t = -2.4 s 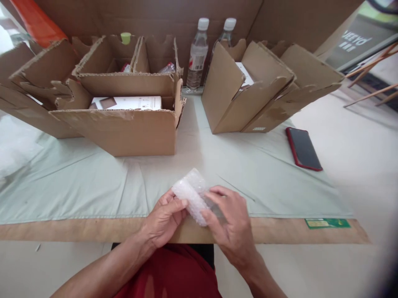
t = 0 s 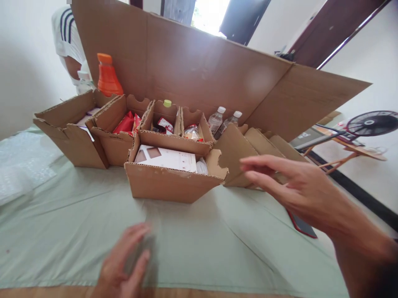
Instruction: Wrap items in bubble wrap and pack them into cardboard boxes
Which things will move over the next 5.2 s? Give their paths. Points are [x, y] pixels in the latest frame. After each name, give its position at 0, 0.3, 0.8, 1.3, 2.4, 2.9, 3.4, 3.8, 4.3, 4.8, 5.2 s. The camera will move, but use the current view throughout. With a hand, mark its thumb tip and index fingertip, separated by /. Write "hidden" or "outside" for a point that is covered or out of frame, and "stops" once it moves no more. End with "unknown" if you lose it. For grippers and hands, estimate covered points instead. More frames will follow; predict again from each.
cardboard box with white carton: [172, 174] [174, 174] [181, 240] [208, 263] [193, 225] [187, 237] [203, 223] [241, 226] [253, 209] [263, 207] [254, 199]
left hand: [143, 249]/[147, 228] [147, 184]/[133, 161] [140, 261]/[124, 224] [157, 268]/[142, 231] [148, 251]/[132, 221] [137, 260]/[125, 235] [143, 237]/[122, 208] [199, 256]/[194, 212] [210, 242]/[207, 206] [211, 239]/[212, 206] [204, 245]/[206, 213]
right hand: [242, 171]/[235, 168] [198, 191]/[200, 173] unknown

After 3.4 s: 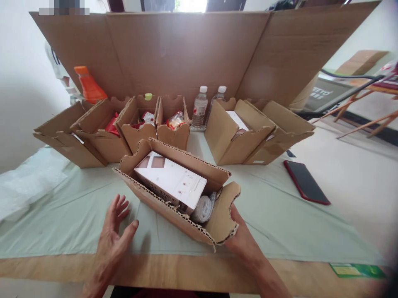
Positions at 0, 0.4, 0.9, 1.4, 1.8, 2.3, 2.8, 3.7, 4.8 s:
cardboard box with white carton: [177, 195] [212, 192] [221, 175] [229, 173] [221, 168] [205, 132] stops
left hand: [134, 214]/[117, 194] [183, 225]/[179, 190] [196, 214]/[193, 184] [198, 212]/[198, 183] [193, 218]/[194, 190] [190, 184]/[189, 166] [197, 201]/[203, 177] [205, 251]/[208, 225] [148, 232]/[142, 206]
right hand: [210, 219]/[214, 193] [224, 237]/[225, 228] [227, 207]/[226, 208] [234, 211]/[236, 214] [229, 202]/[229, 203] [228, 178]/[225, 170] [208, 192]/[206, 173] [206, 176]/[200, 171] unknown

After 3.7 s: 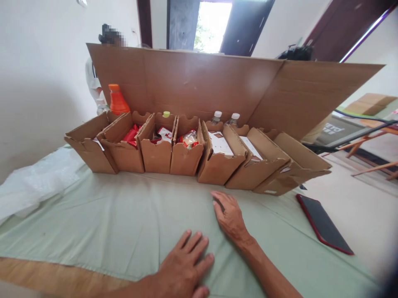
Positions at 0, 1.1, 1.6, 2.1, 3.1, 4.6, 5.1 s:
cardboard box with rice cracker bag: [187, 147] [187, 147] [218, 243] [242, 233] [175, 176] hidden hidden
left hand: [208, 287]/[214, 256] [151, 254]/[149, 222] [172, 253]/[171, 226] [176, 256]/[173, 220] [139, 200]/[131, 182] [69, 172]/[71, 163] [28, 157]/[25, 149]

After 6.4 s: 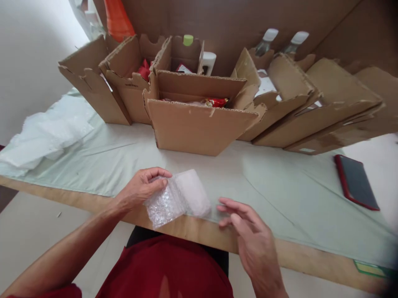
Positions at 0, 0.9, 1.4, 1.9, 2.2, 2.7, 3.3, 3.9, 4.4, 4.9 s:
cardboard box with rice cracker bag: [199, 116] [199, 116] [199, 116] [191, 132] [196, 110] [198, 117] stops
bubble wrap sheet: [178, 199] [198, 182] [191, 174] [191, 174] [191, 174] [191, 177] [193, 179] [222, 203] [248, 218] [240, 221]
left hand: [172, 183]/[171, 179] [156, 167]/[156, 154] [157, 140]/[148, 126] [154, 151]/[152, 150] [159, 143]/[153, 131] [181, 189]/[185, 168] [147, 169]/[142, 159] [172, 179]/[181, 180] [239, 184]/[271, 180] [207, 260]/[240, 243]
right hand: [231, 210]/[224, 206] [257, 181]/[251, 182] [242, 158]/[247, 143] unknown

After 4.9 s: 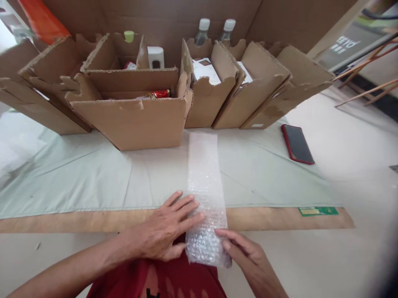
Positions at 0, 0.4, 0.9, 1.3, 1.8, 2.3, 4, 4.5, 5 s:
cardboard box with rice cracker bag: [134, 112] [134, 112] [134, 112] [134, 112] [134, 112] [134, 112] [147, 117] [147, 118] [145, 113]
bubble wrap sheet: [206, 199] [210, 200] [210, 179] [209, 176] [209, 170] [208, 171] hidden hidden [171, 112]
left hand: [180, 242]/[205, 218] [191, 227]/[202, 228] [190, 197]/[197, 179] [197, 208]/[206, 195] [198, 195]/[200, 183] [192, 183]/[198, 176] [112, 132]/[118, 125] [111, 141]/[117, 131] [101, 140]/[57, 103]
right hand: [223, 237]/[215, 232] [240, 239]/[223, 228] [224, 221]/[219, 208] [226, 209]/[216, 200] [221, 201]/[213, 193] [217, 196]/[213, 186] unknown

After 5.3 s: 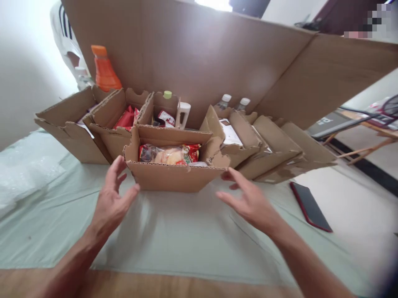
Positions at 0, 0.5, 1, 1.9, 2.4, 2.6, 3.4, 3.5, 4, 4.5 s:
cardboard box with rice cracker bag: [174, 164] [170, 228] [215, 242] [208, 191] [210, 179] [202, 158] [200, 136] stops
left hand: [138, 178]/[127, 154] [122, 255]/[111, 226] [158, 264]/[149, 226] [179, 225]/[173, 191] [182, 222]/[182, 196] [174, 190]/[177, 185] [192, 212]/[196, 193] [193, 212]/[197, 192] [201, 221]/[201, 197] [203, 225]/[202, 198]
right hand: [216, 188]/[218, 169] [225, 247]/[216, 228] [244, 278]/[240, 261] [224, 223]/[223, 209] [216, 213]/[214, 214] [216, 197]/[210, 196] [213, 203]/[207, 201] [213, 203]/[207, 200] [186, 178]/[179, 167] [169, 145]/[172, 124]

